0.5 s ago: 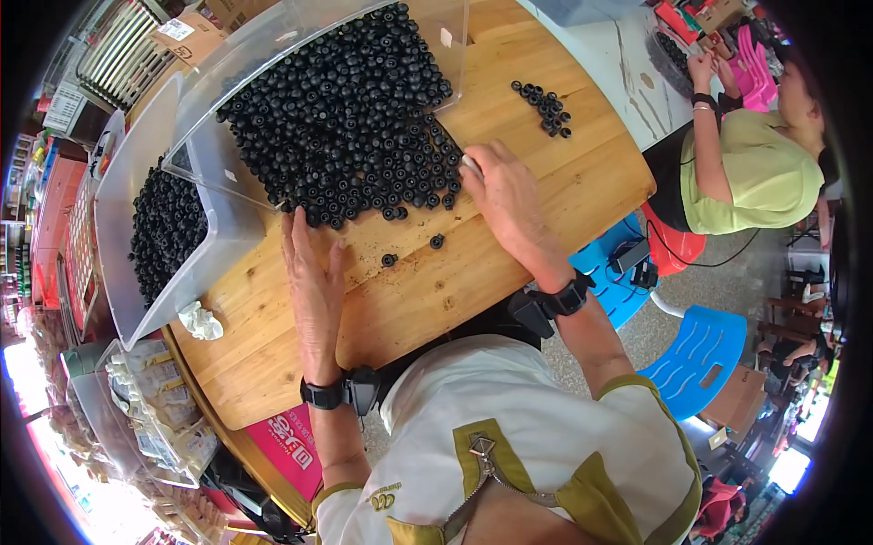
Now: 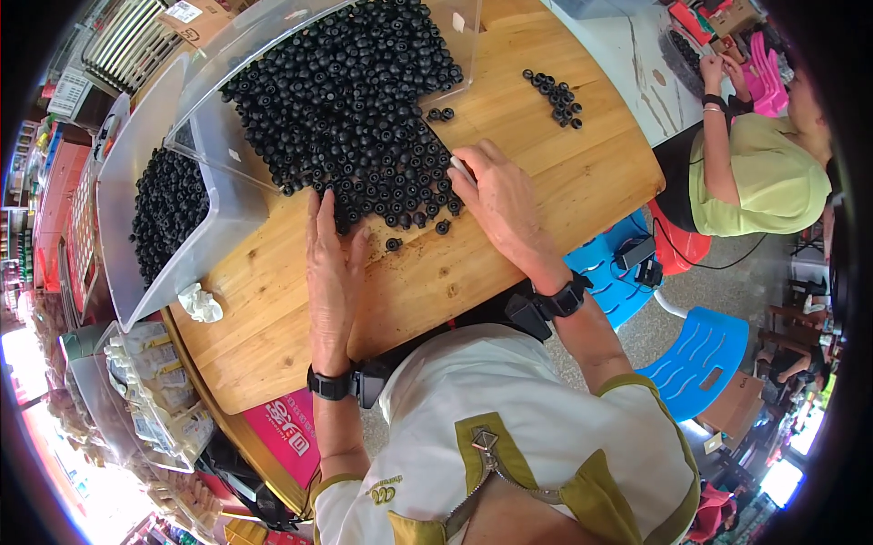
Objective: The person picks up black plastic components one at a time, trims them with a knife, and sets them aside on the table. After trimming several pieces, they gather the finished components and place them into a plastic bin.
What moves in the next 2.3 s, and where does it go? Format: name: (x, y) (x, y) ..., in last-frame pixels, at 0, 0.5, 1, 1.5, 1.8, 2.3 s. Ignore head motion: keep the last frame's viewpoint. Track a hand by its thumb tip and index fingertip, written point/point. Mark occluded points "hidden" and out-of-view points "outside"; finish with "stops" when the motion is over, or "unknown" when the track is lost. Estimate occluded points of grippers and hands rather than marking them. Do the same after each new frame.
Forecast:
small knife with pale handle: (452, 158) (487, 137) (454, 151) (487, 109) (483, 107) (475, 115)
left hand: (360, 231)/(327, 195) (330, 220)/(289, 193) (330, 211)/(283, 192) (337, 218)/(299, 192) (330, 217)/(292, 192) (341, 218)/(304, 190)
right hand: (456, 170)/(460, 157) (493, 150)/(497, 136) (461, 164)/(464, 148) (489, 128)/(494, 115) (487, 120)/(493, 110) (477, 129)/(484, 118)

